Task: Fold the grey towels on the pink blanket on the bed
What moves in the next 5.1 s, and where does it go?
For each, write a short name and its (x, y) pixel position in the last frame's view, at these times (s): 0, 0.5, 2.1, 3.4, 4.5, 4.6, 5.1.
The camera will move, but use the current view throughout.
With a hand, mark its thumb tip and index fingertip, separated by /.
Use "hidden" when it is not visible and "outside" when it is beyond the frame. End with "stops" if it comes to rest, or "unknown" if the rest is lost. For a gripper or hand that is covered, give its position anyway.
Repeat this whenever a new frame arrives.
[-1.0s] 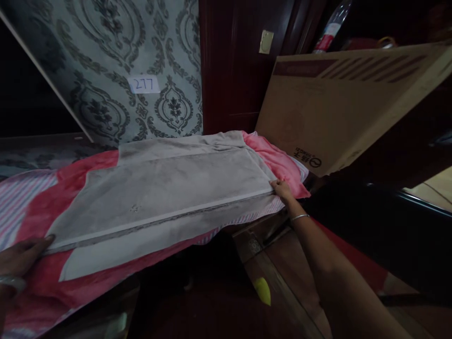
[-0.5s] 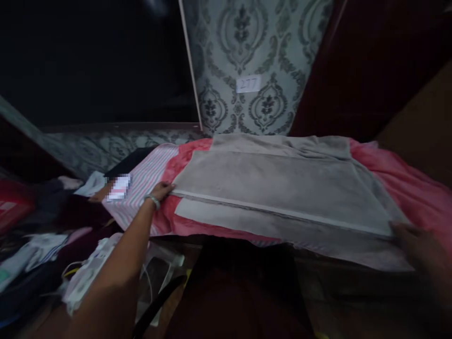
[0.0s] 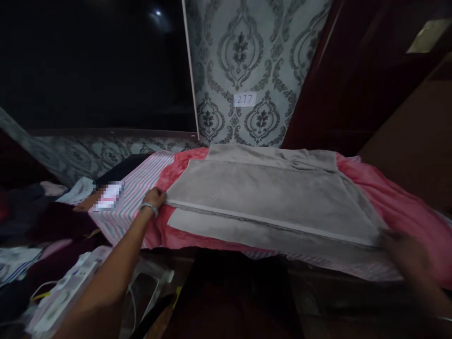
grey towel: (267, 195) (263, 195) (259, 189) (264, 195) (248, 187) (247, 187) (251, 192)
left hand: (167, 193)/(165, 193) (220, 196)/(218, 184) (194, 162)/(191, 165) (194, 180)/(193, 172) (226, 178)/(225, 171) stops
right hand: (375, 229)/(370, 223) (274, 206)/(273, 195) (195, 213)/(187, 204) (195, 211)/(187, 202) (341, 179)/(344, 176) unknown

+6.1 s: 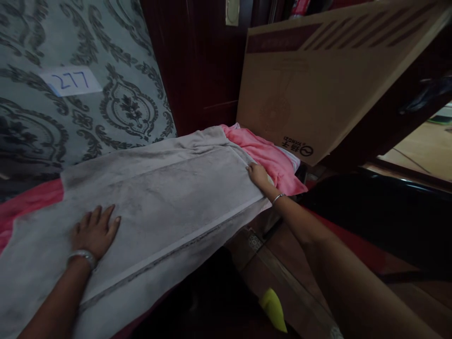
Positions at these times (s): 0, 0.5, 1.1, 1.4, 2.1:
grey towel: (159, 209) (155, 214) (172, 213) (168, 212) (174, 214)
left hand: (115, 217)/(110, 208) (116, 218)/(111, 208) (65, 255)/(53, 245) unknown
right hand: (247, 168)/(247, 169) (234, 174)/(237, 164) (226, 191)/(226, 180) (222, 190)/(223, 180) (189, 180)/(188, 172)

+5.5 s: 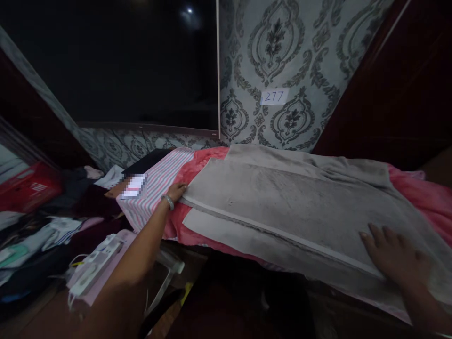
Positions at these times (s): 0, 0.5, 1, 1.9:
left hand: (189, 187)/(190, 187) (187, 189)/(184, 191) (186, 197)/(188, 192) (186, 195)/(186, 195)

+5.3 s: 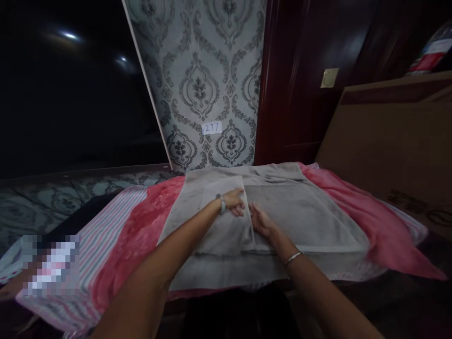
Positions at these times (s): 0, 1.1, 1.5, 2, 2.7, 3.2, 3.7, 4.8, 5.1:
right hand: (247, 200)/(238, 202) (255, 206)/(253, 203) (254, 197)/(254, 192) (259, 198)/(260, 191) (253, 217)/(249, 205) (246, 199)/(243, 192) (218, 207)/(212, 200) (218, 195)/(215, 190) (249, 198)/(248, 191)

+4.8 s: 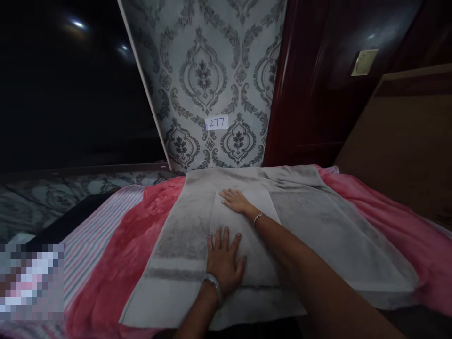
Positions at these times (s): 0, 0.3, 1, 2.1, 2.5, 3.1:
grey towel: (282, 234) (287, 235) (294, 241) (270, 231) (240, 251) (245, 245)
left hand: (244, 258)/(239, 235) (243, 256)/(239, 234) (219, 245)/(217, 240) unknown
right hand: (222, 201)/(219, 194) (258, 206)/(257, 197) (233, 271)/(231, 240) (226, 243)/(211, 214) (168, 307)/(173, 268) (219, 224)/(223, 209)

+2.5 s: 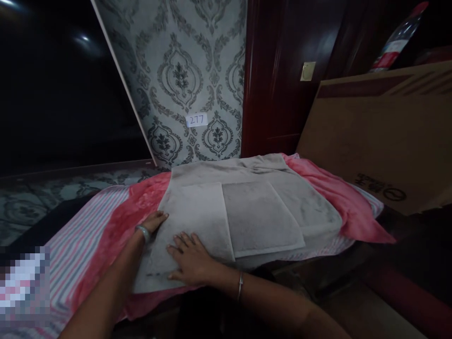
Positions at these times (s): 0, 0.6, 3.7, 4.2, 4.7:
right hand: (168, 274)/(169, 247) (206, 208)/(208, 197) unknown

